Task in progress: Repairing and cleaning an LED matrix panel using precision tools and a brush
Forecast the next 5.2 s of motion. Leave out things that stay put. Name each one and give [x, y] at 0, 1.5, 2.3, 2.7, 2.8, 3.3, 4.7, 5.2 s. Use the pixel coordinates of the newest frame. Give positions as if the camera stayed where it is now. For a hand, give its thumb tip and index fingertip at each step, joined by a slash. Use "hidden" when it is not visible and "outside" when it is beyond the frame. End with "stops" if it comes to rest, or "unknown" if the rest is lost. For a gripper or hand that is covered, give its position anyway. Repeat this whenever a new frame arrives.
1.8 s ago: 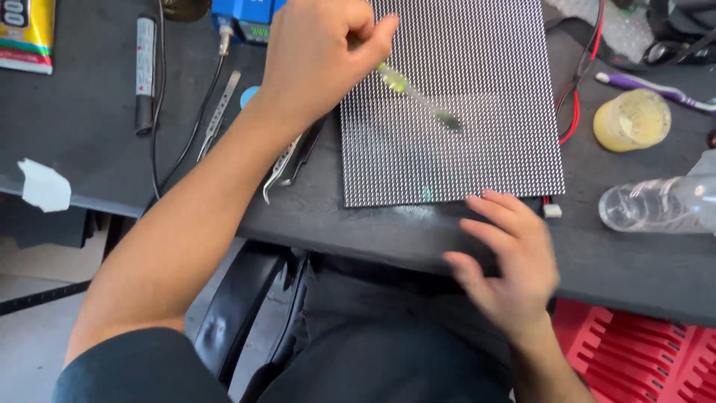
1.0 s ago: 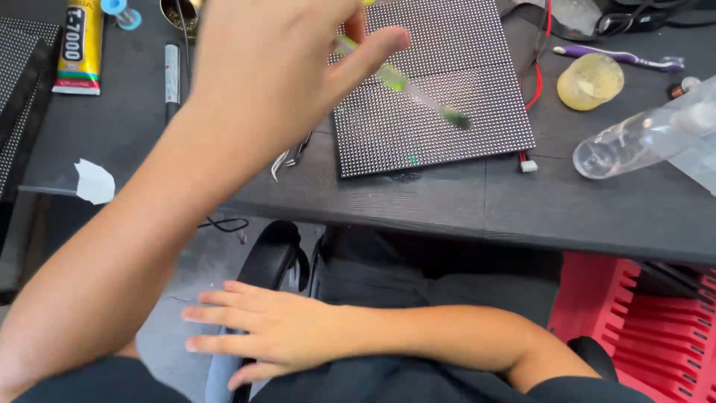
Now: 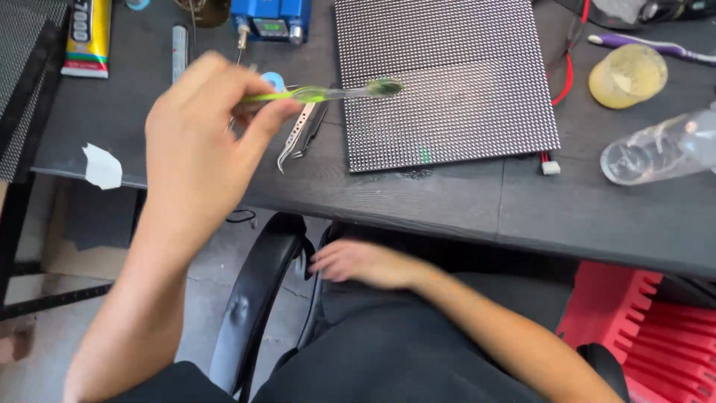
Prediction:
green and clear toothbrush: [307, 95] [284, 95] [283, 101] stops
silver curved-tip perforated tweezers: [296, 132] [296, 132] [337, 144] [363, 151] [371, 159] [379, 164] stops
left hand: [296, 104]/[268, 106] [276, 106]/[265, 108] [265, 104]/[262, 79] [365, 109]/[360, 92] [376, 119]/[375, 119] [385, 123]/[381, 118] [356, 131]/[362, 123] [356, 135]/[362, 124]
right hand: [334, 267]/[315, 261] [446, 195]/[442, 163] [426, 157]/[425, 141] [423, 160]/[423, 142] [422, 159]/[422, 141] [423, 158]/[422, 140] [411, 167]/[416, 149] [411, 164]/[416, 148]

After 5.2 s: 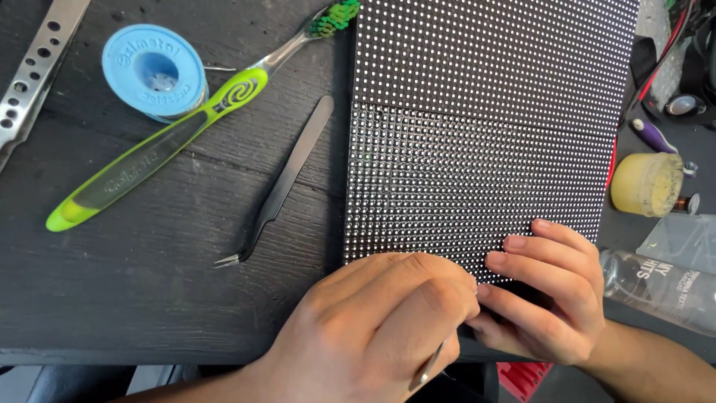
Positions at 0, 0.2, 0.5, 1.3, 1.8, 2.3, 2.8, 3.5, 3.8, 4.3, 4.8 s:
silver curved-tip perforated tweezers: [443, 343] [440, 343] [462, 336] [466, 402] [452, 402] [457, 378] [470, 330] [481, 312] [485, 311] [483, 315] [480, 319]
left hand: [429, 307]/[463, 307] [428, 305]/[463, 305] [450, 313]/[491, 319] [465, 395]/outside [442, 401]/outside [443, 367]/[477, 378] [471, 305]/[498, 307] [484, 280]/[503, 285] [495, 281]/[505, 288] [485, 272]/[501, 291] [480, 265]/[498, 293]
right hand: [470, 316]/[484, 290] [469, 314]/[484, 289] [498, 317]/[504, 292] unknown

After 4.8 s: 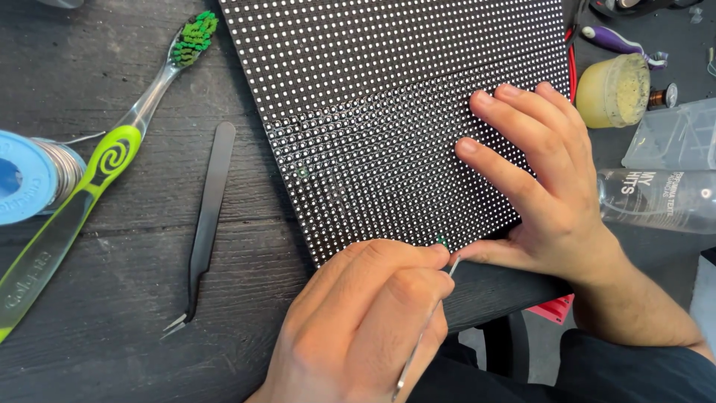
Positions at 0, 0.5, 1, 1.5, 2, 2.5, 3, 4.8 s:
silver curved-tip perforated tweezers: [424, 328] [423, 326] [425, 330] [431, 332] stops
left hand: [416, 268]/[440, 293] [412, 267]/[436, 292] [420, 274]/[438, 292] [417, 277]/[447, 296] [434, 282]/[455, 300] stops

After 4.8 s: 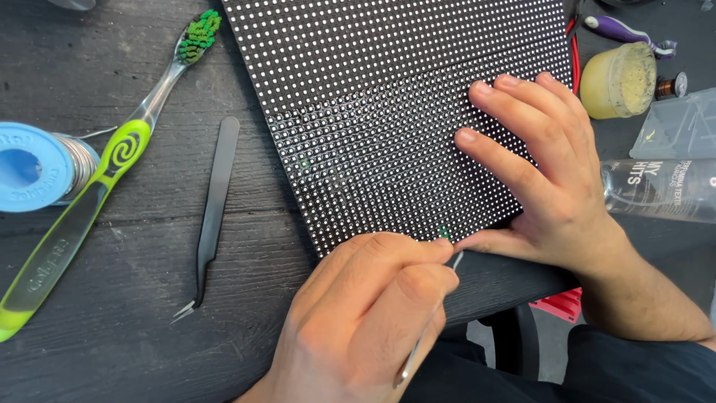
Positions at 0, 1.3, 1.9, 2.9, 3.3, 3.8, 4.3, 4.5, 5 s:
silver curved-tip perforated tweezers: [430, 319] [427, 318] [459, 369] [488, 337] [495, 315] [503, 314] [506, 316] [503, 313] [492, 337]
left hand: [424, 270]/[448, 286] [419, 267]/[444, 284] [476, 338]/[478, 329] [488, 323]/[492, 343] [472, 304]/[494, 301] [487, 297]/[501, 310] [495, 304]/[502, 321] [500, 298]/[503, 313] [496, 277]/[528, 268]
right hand: [460, 252]/[465, 136] [460, 252]/[464, 135] [481, 293]/[487, 169] [525, 258]/[539, 244] [510, 258]/[495, 231] [512, 255]/[497, 231] [511, 254]/[500, 232] [512, 255]/[502, 230] [532, 258]/[508, 226]

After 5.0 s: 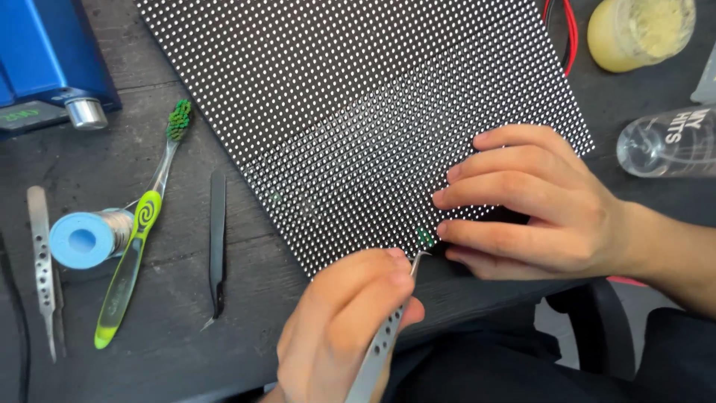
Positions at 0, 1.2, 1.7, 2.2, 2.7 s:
silver curved-tip perforated tweezers: [384, 336] [423, 256] [422, 250] stops
left hand: [409, 279]/[406, 273] [411, 273]/[437, 255] [401, 267]/[427, 259] [399, 270]/[407, 272] [392, 276]/[411, 275]
right hand: [458, 256]/[440, 227] [438, 264]/[436, 237] [434, 260]/[431, 240] [433, 261]/[436, 231] [434, 265]/[425, 236]

